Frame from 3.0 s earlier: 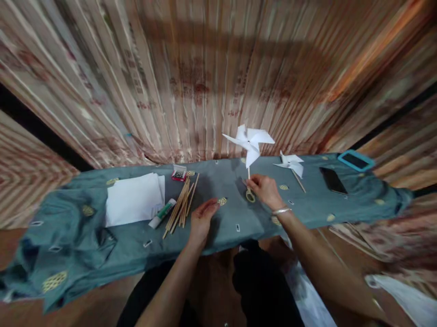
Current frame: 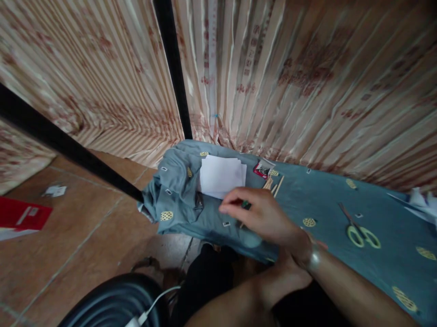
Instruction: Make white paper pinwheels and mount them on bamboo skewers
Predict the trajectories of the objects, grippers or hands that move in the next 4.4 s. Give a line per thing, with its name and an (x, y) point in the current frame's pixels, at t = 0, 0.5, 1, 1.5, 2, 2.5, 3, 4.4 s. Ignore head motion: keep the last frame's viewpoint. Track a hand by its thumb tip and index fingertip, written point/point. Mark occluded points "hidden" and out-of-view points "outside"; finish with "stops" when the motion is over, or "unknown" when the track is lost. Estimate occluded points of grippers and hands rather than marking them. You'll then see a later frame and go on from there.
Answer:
square white paper sheet: (221, 176) (220, 175) (221, 176) (274, 187) (316, 210) (317, 235) (314, 233) (331, 246)
right hand: (220, 211)/(219, 217) (221, 190)/(220, 192) (222, 181)/(225, 187) (302, 185)/(300, 188) (339, 240)/(325, 230) (339, 261)/(325, 253) (339, 255)/(330, 249) (353, 278)/(339, 264)

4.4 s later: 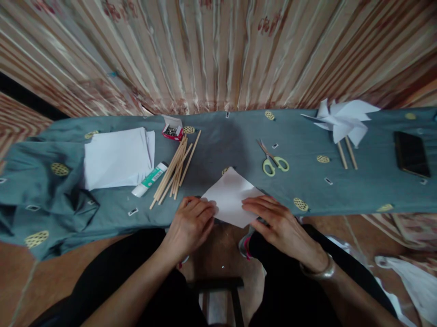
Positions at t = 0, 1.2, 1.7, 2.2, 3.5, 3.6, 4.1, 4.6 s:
square white paper sheet: (231, 196) (228, 186) (228, 187) (228, 187) (231, 194) (232, 194) (236, 188) (243, 184)
left hand: (214, 215)/(219, 212) (229, 226)/(231, 200) (229, 226)/(232, 200) (229, 224)/(231, 200) (198, 228)/(200, 206) (199, 227)/(201, 205) (213, 199)/(214, 175) (219, 190)/(226, 189)
right hand: (250, 217)/(240, 209) (245, 189)/(244, 180) (244, 189)/(242, 180) (236, 199)/(237, 181) (259, 195)/(256, 191) (260, 192)/(255, 187) (258, 194)/(256, 185) (263, 187)/(258, 183)

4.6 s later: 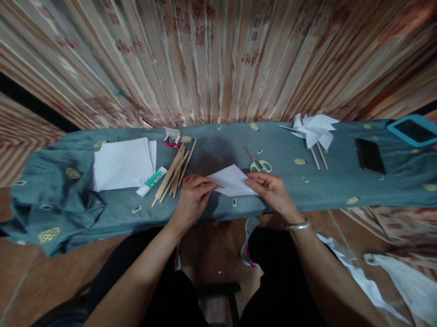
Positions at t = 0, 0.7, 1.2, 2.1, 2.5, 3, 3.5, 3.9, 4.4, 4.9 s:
square white paper sheet: (231, 181) (220, 193) (222, 187) (220, 192) (218, 190) (218, 189) (218, 189) (217, 189) (216, 189) (217, 192)
left hand: (212, 187)/(218, 187) (194, 195)/(205, 194) (202, 211)/(211, 204) (201, 202)/(204, 200) (202, 198)/(203, 185) (222, 215)/(225, 194) (223, 216)/(224, 195) (222, 217)/(223, 196) (220, 218)/(223, 196) (192, 228)/(194, 204)
right hand: (246, 182)/(244, 180) (251, 199)/(230, 187) (243, 195)/(237, 190) (240, 194)/(238, 197) (236, 188)/(235, 191) (236, 187)/(236, 191) (236, 187)/(236, 190) (234, 189)/(235, 181) (226, 199)/(225, 202) (242, 198)/(240, 201)

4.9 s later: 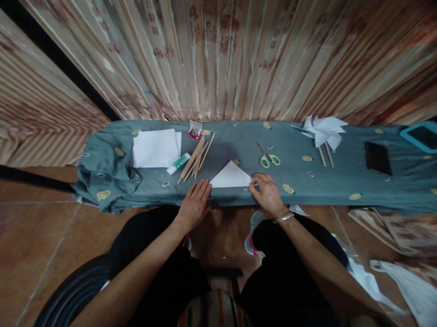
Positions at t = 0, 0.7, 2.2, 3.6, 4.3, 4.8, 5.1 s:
square white paper sheet: (231, 177) (239, 177) (220, 178) (250, 155) (236, 166) (222, 160) (219, 158)
green-handled scissors: (267, 157) (267, 157) (267, 157) (267, 157) (261, 174) (260, 189) (261, 193)
left hand: (208, 205)/(211, 186) (211, 205)/(212, 184) (194, 189)/(202, 184) (238, 163)/(235, 164) (220, 168)/(219, 163) (203, 168)/(201, 162) (200, 167)/(197, 160)
right hand: (252, 183)/(250, 186) (266, 184)/(260, 182) (246, 183)/(246, 178) (285, 161)/(277, 159) (262, 179)/(267, 174) (263, 197)/(265, 189) (259, 203)/(254, 192)

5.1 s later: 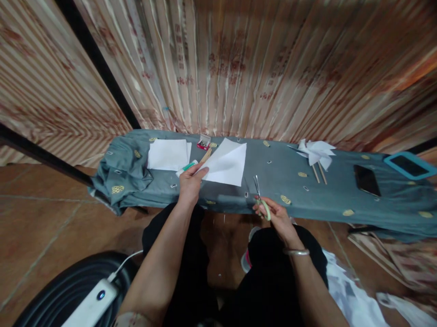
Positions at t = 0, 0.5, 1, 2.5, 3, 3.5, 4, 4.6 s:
square white paper sheet: (226, 163) (229, 163) (233, 168) (237, 172) (238, 173) (240, 174) (242, 176) (242, 177)
green-handled scissors: (261, 200) (250, 206) stops
left hand: (210, 168)/(207, 163) (214, 168)/(210, 164) (217, 171)/(213, 166) (221, 174)/(217, 169) (223, 176)/(217, 171) (225, 178)/(220, 173) (225, 179)/(222, 174) (226, 180)/(223, 175)
right hand: (258, 205)/(254, 198) (252, 214)/(239, 205) (251, 216)/(238, 206) (246, 217)/(238, 206) (244, 217)/(238, 207) (245, 216)/(245, 209) (244, 216)/(248, 212) (244, 214)/(249, 216)

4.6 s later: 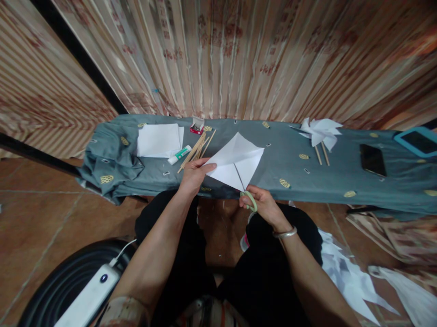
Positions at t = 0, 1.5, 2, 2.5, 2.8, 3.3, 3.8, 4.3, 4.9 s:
square white paper sheet: (236, 161) (236, 191) (247, 162) (226, 156) (199, 146) (214, 148) stops
green-handled scissors: (244, 191) (267, 185) (272, 169) (257, 176) (240, 200) (234, 199) stops
left hand: (218, 165)/(216, 160) (224, 182)/(224, 172) (251, 192)/(242, 175) (225, 170)/(220, 164) (210, 158)/(204, 154) (216, 162)/(212, 155) stops
right hand: (238, 200)/(244, 201) (256, 187)/(262, 176) (254, 173)/(262, 167) (244, 180)/(245, 175) (231, 209)/(230, 201) (224, 209)/(225, 203) stops

